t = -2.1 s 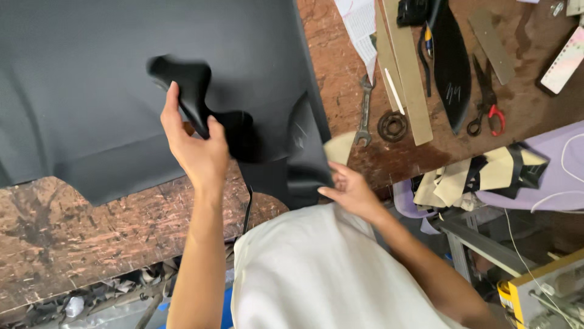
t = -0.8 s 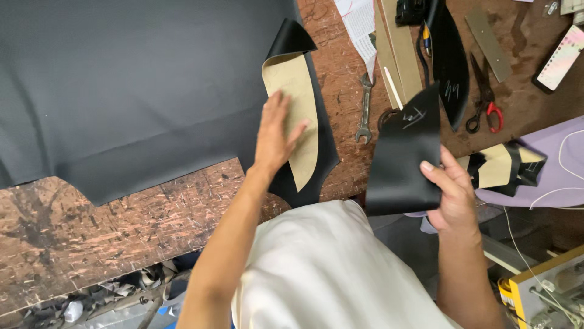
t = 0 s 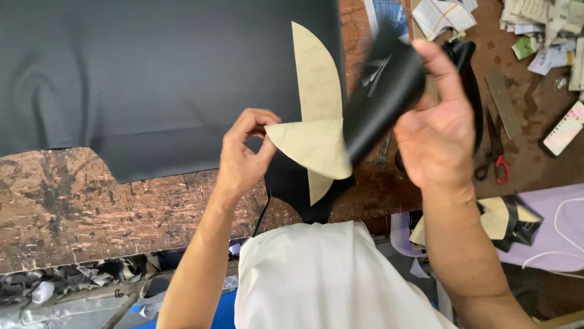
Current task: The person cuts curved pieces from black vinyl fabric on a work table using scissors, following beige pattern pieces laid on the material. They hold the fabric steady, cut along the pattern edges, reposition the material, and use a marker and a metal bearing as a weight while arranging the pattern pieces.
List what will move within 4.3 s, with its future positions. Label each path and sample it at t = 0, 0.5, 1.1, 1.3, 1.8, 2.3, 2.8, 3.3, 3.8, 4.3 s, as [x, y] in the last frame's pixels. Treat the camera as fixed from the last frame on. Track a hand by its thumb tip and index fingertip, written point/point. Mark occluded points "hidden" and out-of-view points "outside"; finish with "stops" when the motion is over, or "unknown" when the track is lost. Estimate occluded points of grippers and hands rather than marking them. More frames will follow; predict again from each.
curved beige pattern piece with black reverse: [318, 99] [318, 99] [325, 100] [328, 103] [328, 110] [437, 188] [444, 174] [303, 85] [288, 102] [295, 101]
curved beige pattern piece with black reverse: [351, 133] [294, 100] [287, 111] [288, 115] [283, 114] [327, 111] [330, 113] [335, 109] [328, 109] [328, 107]
left hand: [275, 131]/[275, 126] [274, 182]/[280, 168] [300, 166]/[292, 112] [292, 170]/[286, 113] [288, 167]/[284, 111] [321, 165]/[326, 109] [326, 154]/[327, 105] [249, 81]/[252, 78] [282, 149]/[272, 92] [286, 154]/[281, 93]
right hand: [415, 108]/[428, 45] [338, 21]/[336, 8] [317, 175]/[326, 138] [319, 175]/[330, 137] [327, 160]/[336, 144] [459, 208]/[458, 185] [437, 169]/[445, 142] [300, 151]/[303, 120] [334, 185]/[341, 160] [325, 190]/[340, 159]

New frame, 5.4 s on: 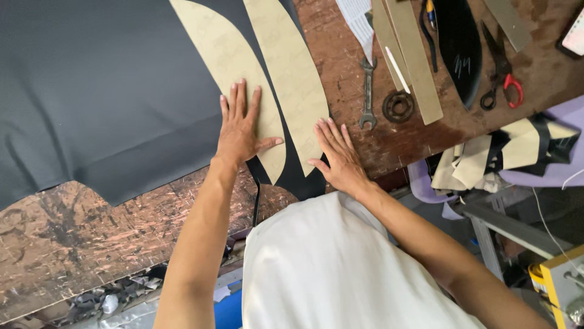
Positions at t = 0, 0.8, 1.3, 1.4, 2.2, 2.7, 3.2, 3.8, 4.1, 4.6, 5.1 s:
curved beige pattern piece with black reverse: [294, 71] [293, 73] [293, 74] [293, 75] [292, 72] [292, 72] [292, 72] [292, 64] [287, 61] [287, 64] [296, 72]
round metal bearing: [398, 107] [398, 107] [398, 107] [398, 107] [398, 107] [395, 104] [307, 121] stops
silver open-ended wrench: [368, 93] [368, 93] [368, 93] [368, 93] [368, 93] [368, 93] [368, 93] [365, 98] [299, 50] [284, 42] [284, 42]
black curved pattern piece with white marking and beige reverse: [459, 44] [459, 44] [459, 44] [459, 44] [459, 44] [459, 44] [459, 44] [459, 44] [459, 44] [459, 44] [478, 17]
left hand: [282, 146]/[257, 85] [298, 137]/[282, 81] [298, 138]/[281, 81] [299, 139]/[282, 81] [296, 140]/[275, 80] [295, 139]/[272, 80] [292, 144]/[272, 79] [317, 129]/[293, 87] [318, 139]/[304, 94] [314, 138]/[302, 99] [307, 145]/[296, 123]
right hand: [310, 161]/[318, 124] [306, 163]/[315, 126] [307, 162]/[315, 126] [307, 162]/[316, 126] [347, 131]/[367, 103] [376, 110]/[413, 79] [302, 135]/[310, 100] [361, 111]/[368, 103] [300, 70]/[305, 54] [398, 60]/[395, 52] [450, 43]/[478, 16]

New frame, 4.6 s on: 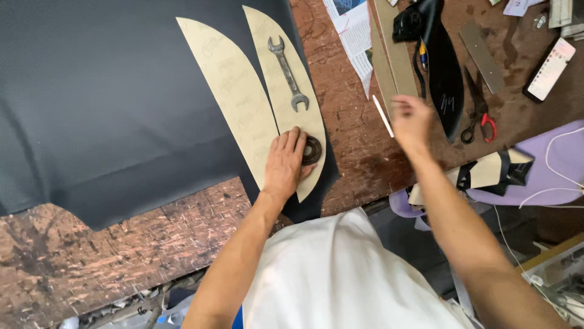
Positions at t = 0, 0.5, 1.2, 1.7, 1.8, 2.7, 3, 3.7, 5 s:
curved beige pattern piece with black reverse: [290, 96] [301, 107] [297, 102] [295, 97] [295, 97] [296, 103] [296, 112] [286, 136] [286, 136]
scissors with red and black handles: [480, 108] [480, 108] [479, 103] [475, 110] [474, 110] [464, 131] [451, 147] [363, 176] [282, 74]
black curved pattern piece with white marking and beige reverse: [444, 75] [462, 67] stops
left hand: [313, 168]/[305, 132] [308, 177]/[298, 156] [305, 178]/[290, 171] [312, 176]/[315, 176] [310, 175]/[313, 175] [307, 181]/[310, 185] [307, 189]/[308, 194] [303, 185]/[286, 140] [291, 187]/[276, 120]
right hand: [394, 101]/[391, 93] [438, 87]/[462, 66] [467, 114]/[484, 97] [468, 127]/[476, 112] [463, 129]/[473, 112] [454, 153]/[469, 131] [440, 174]/[456, 149] [344, 204]/[351, 184] [278, 104]/[298, 74]

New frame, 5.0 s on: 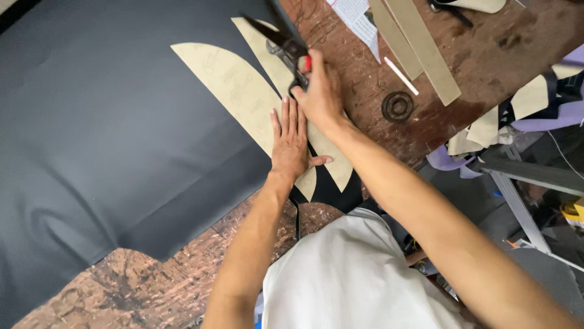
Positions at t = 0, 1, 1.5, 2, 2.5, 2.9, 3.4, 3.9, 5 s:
curved beige pattern piece with black reverse: [252, 102] [250, 106] [250, 110] [255, 114] [257, 119] [257, 125] [260, 139] [255, 140] [264, 149]
curved beige pattern piece with black reverse: [297, 91] [297, 91] [297, 91] [297, 91] [297, 91] [297, 91] [293, 117] [289, 116] [302, 127]
round metal bearing: [397, 107] [397, 107] [396, 113] [366, 123] [334, 148] stops
scissors with red and black handles: [292, 53] [283, 42] [414, 90] [367, 102] [373, 163] [360, 264] [331, 254] [308, 251] [354, 244]
left hand: [332, 165]/[298, 102] [330, 169]/[295, 106] [332, 168]/[318, 121] [330, 187]/[330, 164] [323, 201]/[335, 185] [324, 201]/[337, 190] [326, 202]/[337, 193] [321, 203]/[332, 197] [317, 215]/[340, 203]
right hand: [296, 86]/[310, 47] [281, 75]/[294, 45] [388, 122]/[427, 96] [351, 135]/[382, 104] [362, 198]/[375, 172] [369, 297]/[366, 284] [317, 284]/[320, 268] [285, 265]/[293, 263] [354, 278]/[358, 269]

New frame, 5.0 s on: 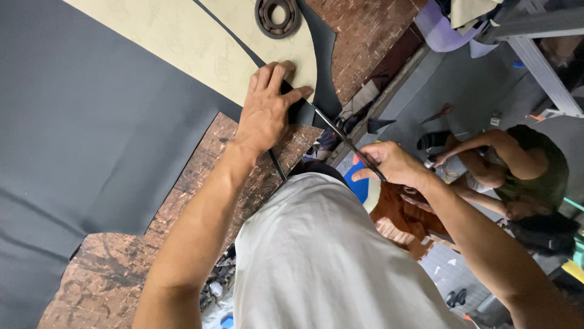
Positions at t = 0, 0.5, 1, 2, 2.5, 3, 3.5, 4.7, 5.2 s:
curved beige pattern piece with black reverse: [169, 32] [164, 27] [164, 28] [143, 3] outside outside outside [134, 2] [140, 9]
curved beige pattern piece with black reverse: [245, 14] [240, 6] [239, 4] outside outside outside outside outside outside
scissors with red and black handles: [347, 142] [347, 145] [346, 142] [335, 135] [332, 129] [329, 124] [327, 120] [302, 153] [301, 152]
left hand: [287, 116]/[310, 91] [292, 122]/[311, 90] [282, 105]/[311, 89] [278, 101]/[307, 80] [272, 97]/[302, 72] [266, 89]/[299, 58] [265, 85]/[299, 55] [303, 91]/[301, 68] [304, 95]/[303, 68]
right hand: [354, 179]/[358, 169] [352, 178]/[354, 166] [350, 178]/[352, 164] [340, 169]/[343, 156] [335, 163]/[339, 151] [336, 160]/[338, 148] [333, 156]/[334, 143] [282, 180]/[285, 170] [276, 175]/[282, 172]

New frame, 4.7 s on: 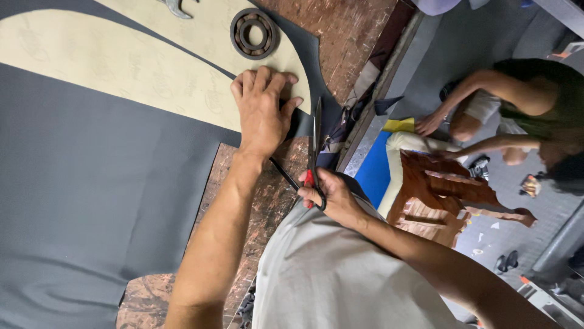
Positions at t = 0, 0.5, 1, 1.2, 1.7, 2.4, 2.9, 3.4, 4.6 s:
curved beige pattern piece with black reverse: [119, 62] [126, 67] [127, 71] [131, 71] [134, 73] [164, 78] [129, 60] [124, 56] [141, 62]
curved beige pattern piece with black reverse: [205, 27] [207, 32] [209, 34] [211, 35] [208, 31] [204, 22] [193, 8] [201, 10] [215, 24]
scissors with red and black handles: [314, 160] [313, 160] [313, 161] [313, 162] [315, 161] [315, 147] [318, 139] [323, 137] [329, 143]
left hand: [301, 102]/[294, 80] [303, 105]/[295, 80] [303, 106]/[295, 81] [303, 106]/[295, 81] [301, 106]/[293, 82] [299, 108]/[291, 85] [291, 90]/[293, 78] [294, 86]/[298, 76] [299, 89]/[308, 74]
right hand: [300, 192]/[301, 181] [293, 189]/[299, 184] [294, 190]/[303, 186] [294, 191]/[303, 186] [297, 187]/[307, 181] [300, 182]/[310, 176] [306, 173]/[315, 167] [312, 172]/[323, 164] [317, 177]/[328, 169]

